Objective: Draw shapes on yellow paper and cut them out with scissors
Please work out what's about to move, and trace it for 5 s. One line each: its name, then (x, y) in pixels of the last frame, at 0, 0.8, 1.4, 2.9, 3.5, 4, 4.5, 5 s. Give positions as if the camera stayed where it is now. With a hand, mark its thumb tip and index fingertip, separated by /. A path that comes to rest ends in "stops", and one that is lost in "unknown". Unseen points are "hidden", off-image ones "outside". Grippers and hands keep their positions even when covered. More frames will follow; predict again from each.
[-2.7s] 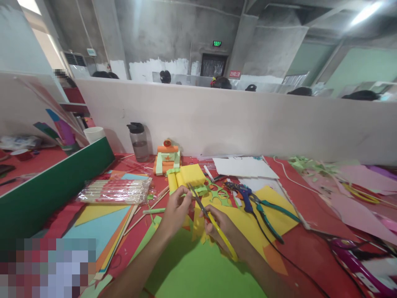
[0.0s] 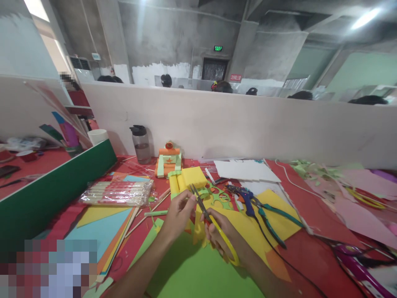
yellow-handled scissors: (212, 221) (212, 220) (214, 218) (226, 221) (234, 212) (250, 215) (269, 226) (269, 226)
light green pen: (156, 214) (156, 214) (156, 214) (156, 214) (170, 213) (187, 213) (207, 212) hidden
small yellow paper star: (195, 198) (196, 198) (198, 202) (160, 229) stops
left hand: (196, 195)/(195, 206) (198, 196)/(196, 208) (198, 197)/(197, 209) (165, 222)/(171, 225) (163, 215)/(168, 215) (173, 202)/(174, 200) (199, 217)/(201, 215) (204, 228)/(209, 223)
right hand: (207, 221)/(203, 222) (205, 219)/(202, 221) (208, 217)/(204, 219) (211, 215)/(210, 214) (237, 215)/(226, 202) (251, 217)/(244, 207) (233, 218)/(229, 205) (210, 224)/(206, 219)

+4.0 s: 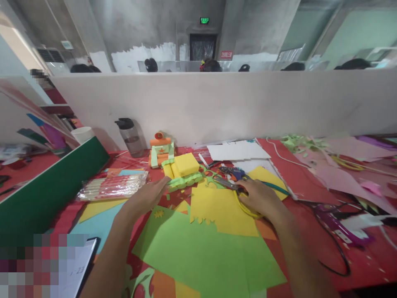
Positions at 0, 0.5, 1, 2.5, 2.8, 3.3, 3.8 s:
light green pen: (180, 196) (198, 193) hidden (218, 179) (214, 180) stops
left hand: (167, 189)/(169, 187) (193, 199)/(196, 197) (199, 208)/(203, 203) (196, 199)/(192, 201) (198, 198)/(193, 199) unknown
right hand: (242, 193)/(236, 185) (224, 195)/(221, 185) (203, 203)/(199, 200) (225, 175)/(225, 179) (220, 177)/(221, 180) stops

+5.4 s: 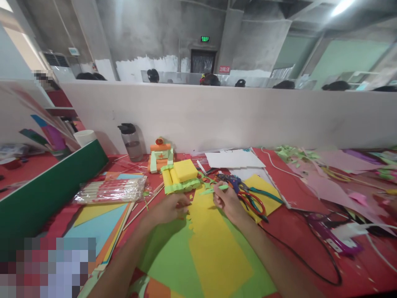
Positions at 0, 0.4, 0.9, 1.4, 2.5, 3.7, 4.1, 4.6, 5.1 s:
light green pen: (218, 188) (208, 200) (208, 199) (208, 200) (207, 200) (208, 199) (217, 192) (213, 194) (203, 203)
left hand: (191, 210)/(190, 206) (185, 207)/(189, 207) (188, 207)/(189, 208) (187, 207)/(189, 208) (187, 207)/(189, 209) (186, 208)/(188, 208) (185, 203)/(186, 201) (190, 208)/(194, 193) (192, 215)/(198, 200)
right hand: (214, 187)/(218, 191) (204, 197)/(202, 201) (198, 201)/(203, 205) (199, 202)/(203, 206) (197, 203)/(201, 207) (198, 201)/(202, 205) (205, 191)/(208, 194) (207, 192)/(208, 194) (199, 204)/(199, 203)

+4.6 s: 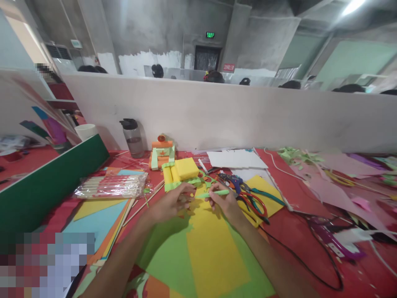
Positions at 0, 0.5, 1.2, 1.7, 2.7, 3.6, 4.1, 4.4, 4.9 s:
light green pen: (215, 194) (205, 202) (201, 200) (199, 201) hidden (169, 205) stops
yellow paper sheet with jagged edge: (212, 246) (212, 246) (212, 246) (212, 246) (212, 246) (196, 187) (196, 195) (198, 191) (186, 167)
left hand: (191, 206)/(195, 192) (193, 214)/(199, 199) (196, 199)/(196, 203) unknown
right hand: (209, 191)/(210, 194) (200, 203)/(200, 202) (201, 200)/(202, 199) (198, 204)/(198, 196) (207, 203)/(199, 200) (217, 190)/(214, 180) (215, 187)/(214, 181) (224, 180)/(221, 178) (242, 207)/(236, 193)

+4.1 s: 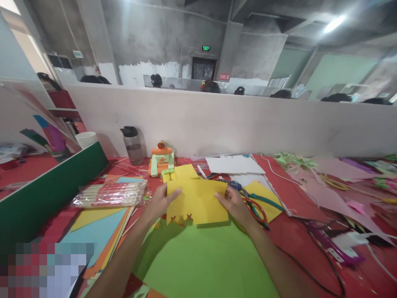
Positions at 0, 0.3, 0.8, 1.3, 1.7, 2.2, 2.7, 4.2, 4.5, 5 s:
yellow-handled scissors: (242, 207) (242, 207) (235, 204) (231, 199) (213, 205) (213, 214) (206, 221) hidden (204, 216) (203, 214)
yellow paper sheet with jagged edge: (197, 201) (199, 197) (187, 174) (179, 166) (192, 167) (190, 168) (184, 175) (179, 178) stops
left hand: (183, 191)/(183, 188) (185, 198)/(185, 199) (177, 183)/(178, 189) (178, 184)/(175, 198) (180, 185)/(181, 188) (175, 181)/(173, 177) (179, 184)/(176, 187) (186, 186)/(186, 188) stops
right hand: (215, 193)/(213, 187) (223, 186)/(220, 184) (242, 213)/(236, 199) (234, 203)/(232, 194) (210, 214)/(209, 199) (217, 214)/(208, 217) (206, 219)/(204, 226) unknown

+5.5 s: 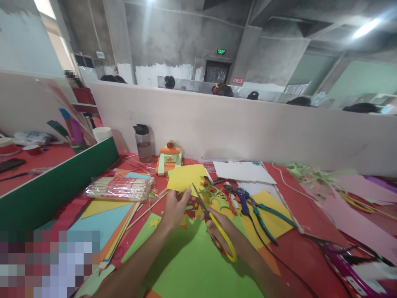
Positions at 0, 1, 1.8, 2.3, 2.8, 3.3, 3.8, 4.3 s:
yellow-handled scissors: (210, 219) (211, 219) (211, 217) (215, 215) (219, 212) stops
left hand: (193, 189)/(193, 190) (194, 189)/(194, 192) (195, 189)/(195, 192) (185, 187)/(194, 188) (189, 191)/(188, 179) (193, 193)/(192, 179) (195, 195)/(194, 184) (196, 195)/(194, 180)
right hand: (203, 220)/(203, 223) (203, 221)/(203, 222) (203, 219)/(203, 221) (207, 220)/(206, 218) (217, 216)/(209, 215) (223, 215)/(208, 214) (215, 212)/(209, 213) (213, 212)/(209, 213)

